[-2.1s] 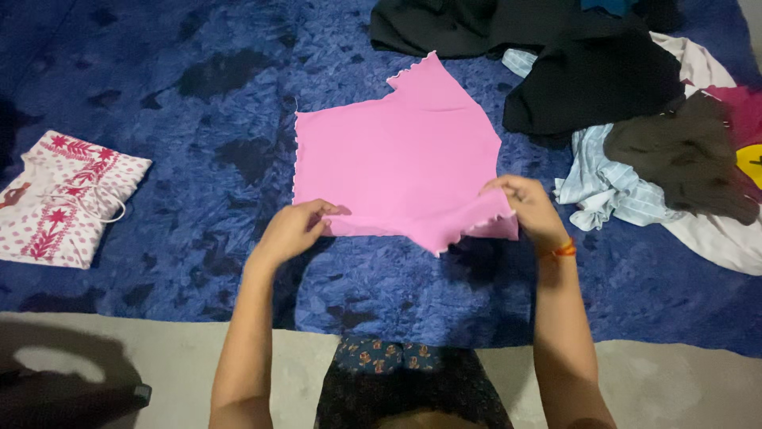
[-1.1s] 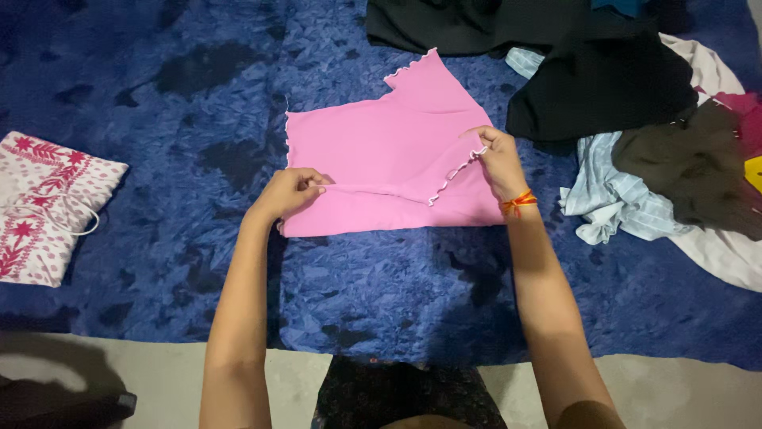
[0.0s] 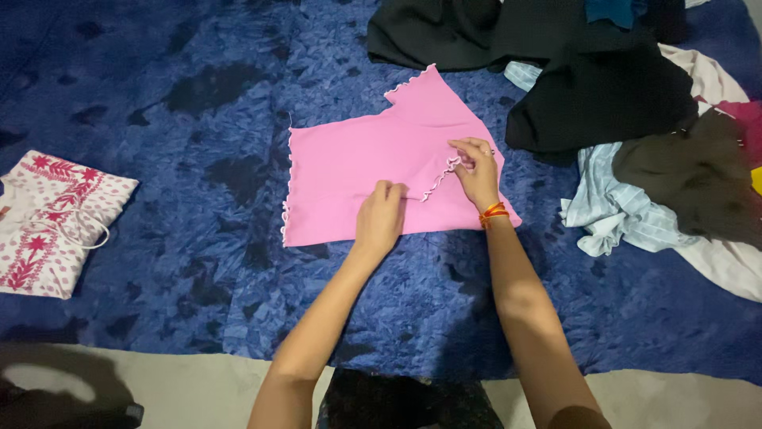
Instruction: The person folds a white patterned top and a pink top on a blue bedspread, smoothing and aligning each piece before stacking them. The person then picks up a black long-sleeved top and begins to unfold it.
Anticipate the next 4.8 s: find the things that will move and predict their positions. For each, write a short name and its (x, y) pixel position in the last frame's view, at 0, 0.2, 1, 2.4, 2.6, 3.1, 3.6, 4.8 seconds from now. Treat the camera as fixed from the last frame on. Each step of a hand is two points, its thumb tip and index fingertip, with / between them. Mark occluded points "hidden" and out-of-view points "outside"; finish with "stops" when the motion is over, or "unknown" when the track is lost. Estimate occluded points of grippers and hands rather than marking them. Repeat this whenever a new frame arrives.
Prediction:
pink short-sleeved top: (395, 169) (401, 165) (404, 174) (403, 175) (403, 176) (403, 175) (406, 177) (416, 226)
left hand: (403, 204)/(403, 190) (413, 198)/(415, 186) (396, 205)/(403, 200) (414, 220)/(401, 188) (416, 221)/(401, 188) (399, 246)/(396, 208) (361, 240)/(378, 220) (366, 297)/(369, 261)
right hand: (456, 166)/(449, 144) (455, 167)/(452, 155) (470, 219)/(471, 214) (453, 219)/(467, 188) (453, 221)/(470, 189) (450, 243)/(439, 214) (474, 228)/(453, 210) (481, 295)/(478, 262)

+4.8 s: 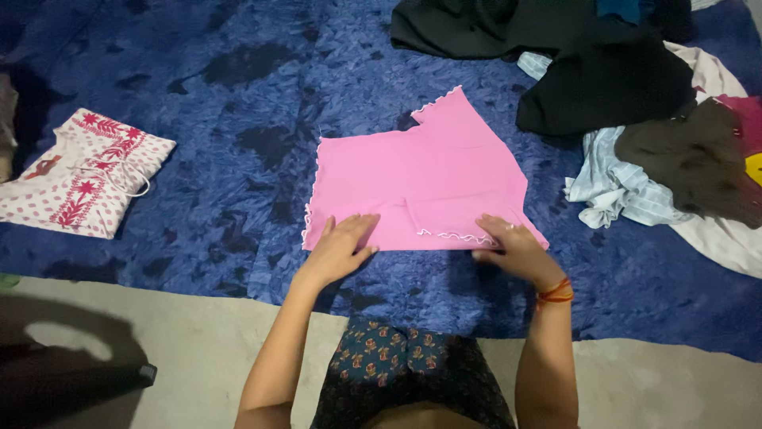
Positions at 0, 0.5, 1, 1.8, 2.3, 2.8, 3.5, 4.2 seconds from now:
pink short-sleeved top: (419, 185) (409, 184) (409, 187) (402, 181) (401, 206) (406, 209) (411, 211) (413, 214)
left hand: (371, 249)/(375, 217) (348, 182)/(341, 162) (325, 153)/(313, 139) (314, 145)/(306, 139) (302, 181)/(302, 172) (300, 206)/(305, 197) (409, 234)/(405, 199) (450, 229)/(461, 213)
right hand: (478, 251)/(477, 221) (448, 169)/(448, 148) (443, 115)/(465, 86) (451, 105)/(457, 102) (484, 182)/(482, 167) (474, 221)/(478, 210) (482, 216)/(485, 210) (475, 233)/(475, 208)

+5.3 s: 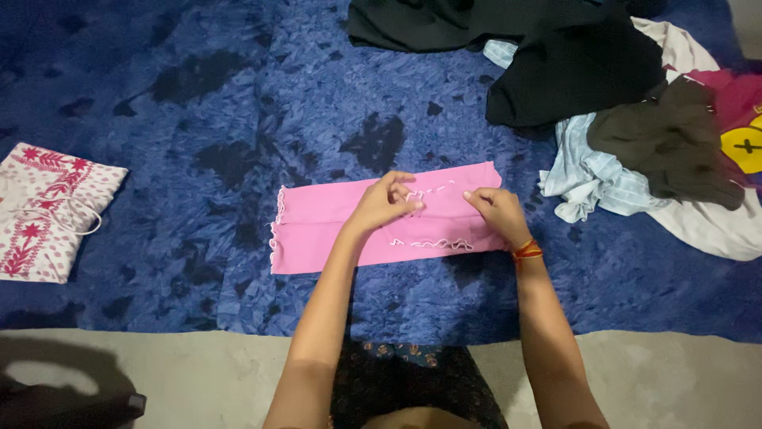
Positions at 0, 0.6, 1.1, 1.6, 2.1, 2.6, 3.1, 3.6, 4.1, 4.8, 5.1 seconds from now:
left hand: (419, 205)/(411, 183) (408, 196)/(402, 184) (405, 194)/(404, 184) (421, 187)/(408, 180) (418, 184)/(405, 184) (420, 191)/(417, 179) (428, 221)/(422, 189) (387, 214)/(385, 188) (380, 217)/(383, 204) (381, 237)/(381, 219) (384, 243)/(380, 222)
right hand: (467, 195)/(476, 205) (478, 185)/(485, 189) (487, 183)/(492, 184) (484, 192)/(490, 191) (482, 191)/(491, 184) (484, 194)/(483, 178) (456, 209)/(452, 183) (407, 216)/(398, 188) (399, 215)/(394, 203) (389, 217)/(397, 187) (389, 220)/(392, 194)

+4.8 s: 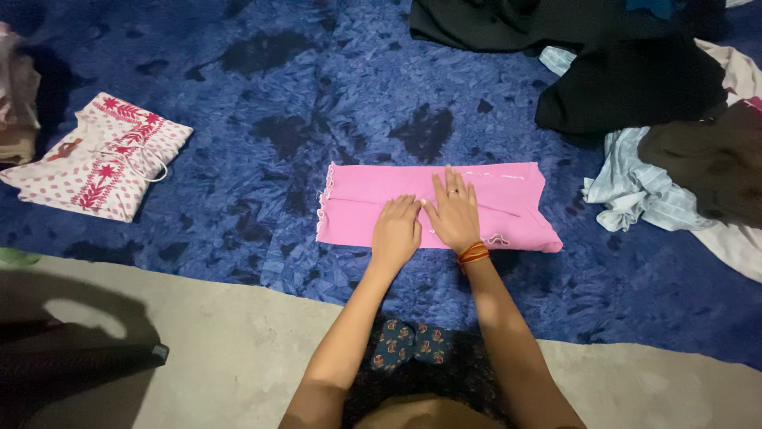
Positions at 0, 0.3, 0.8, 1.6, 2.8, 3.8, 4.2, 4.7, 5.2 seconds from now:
pink short-sleeved top: (432, 207) (432, 208) (434, 210) (436, 210) (437, 208) (466, 200) stops
left hand: (416, 220)/(417, 202) (418, 226)/(416, 205) (441, 204)/(433, 182) (363, 198)/(334, 177) (344, 187)/(339, 194) (430, 184)/(422, 172) (436, 182)/(428, 186) (440, 196)/(431, 172) (431, 215)/(433, 177)
right hand: (424, 201)/(435, 174) (423, 205)/(428, 180) (430, 208)/(433, 181) (426, 209)/(430, 182) (364, 257)/(386, 193) (365, 249)/(389, 232) (374, 245)/(387, 238) (404, 269)/(409, 249) (398, 192)/(418, 164)

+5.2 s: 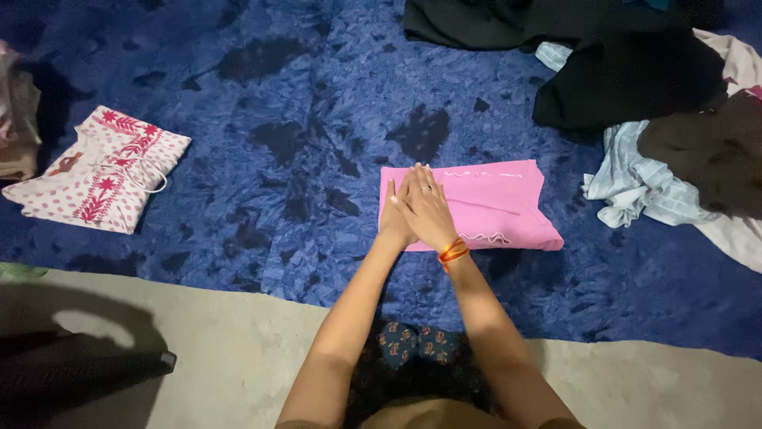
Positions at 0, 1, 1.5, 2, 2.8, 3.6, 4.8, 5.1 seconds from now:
pink short-sleeved top: (464, 206) (459, 208) (459, 211) (460, 214) (490, 199) (496, 197) stops
left hand: (428, 221)/(430, 183) (422, 207)/(411, 177) (388, 213)/(387, 199) (391, 217)/(392, 202) (496, 182)/(500, 161) (530, 188)/(526, 185) (538, 197)/(532, 186) (534, 217)/(528, 178)
right hand: (394, 199)/(413, 170) (422, 186)/(422, 168) (407, 197)/(412, 172) (407, 208)/(416, 186) (489, 188)/(475, 167) (504, 194)/(494, 172) (502, 220)/(490, 204) (490, 249)/(497, 233)

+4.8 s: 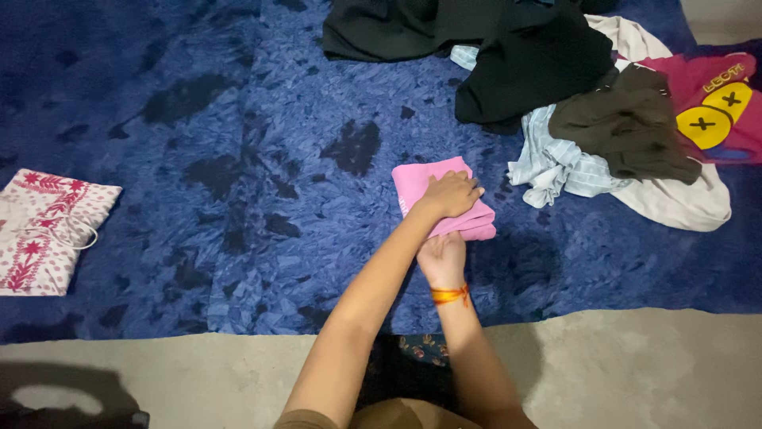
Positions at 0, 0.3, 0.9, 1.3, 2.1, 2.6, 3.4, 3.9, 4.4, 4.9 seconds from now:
pink short-sleeved top: (442, 200) (444, 201) (440, 207) (436, 210) (443, 214) (440, 215) (438, 216) (436, 214) (434, 218) (391, 225)
left hand: (480, 194)/(475, 185) (479, 214)/(469, 177) (466, 217)/(468, 185) (465, 210)/(465, 183) (443, 219)/(434, 187) (446, 219)/(431, 186) (440, 219)/(429, 190) (416, 212)/(383, 192) (409, 209)/(414, 207) (362, 230)/(373, 218)
right hand: (450, 220)/(437, 206) (438, 251)/(445, 234) (437, 187)/(445, 168) (451, 181)/(450, 173) (440, 195)/(459, 175) (442, 199)/(455, 176) (439, 197)/(454, 173) (445, 194)/(472, 178) (449, 212)/(457, 182) (417, 221)/(411, 188)

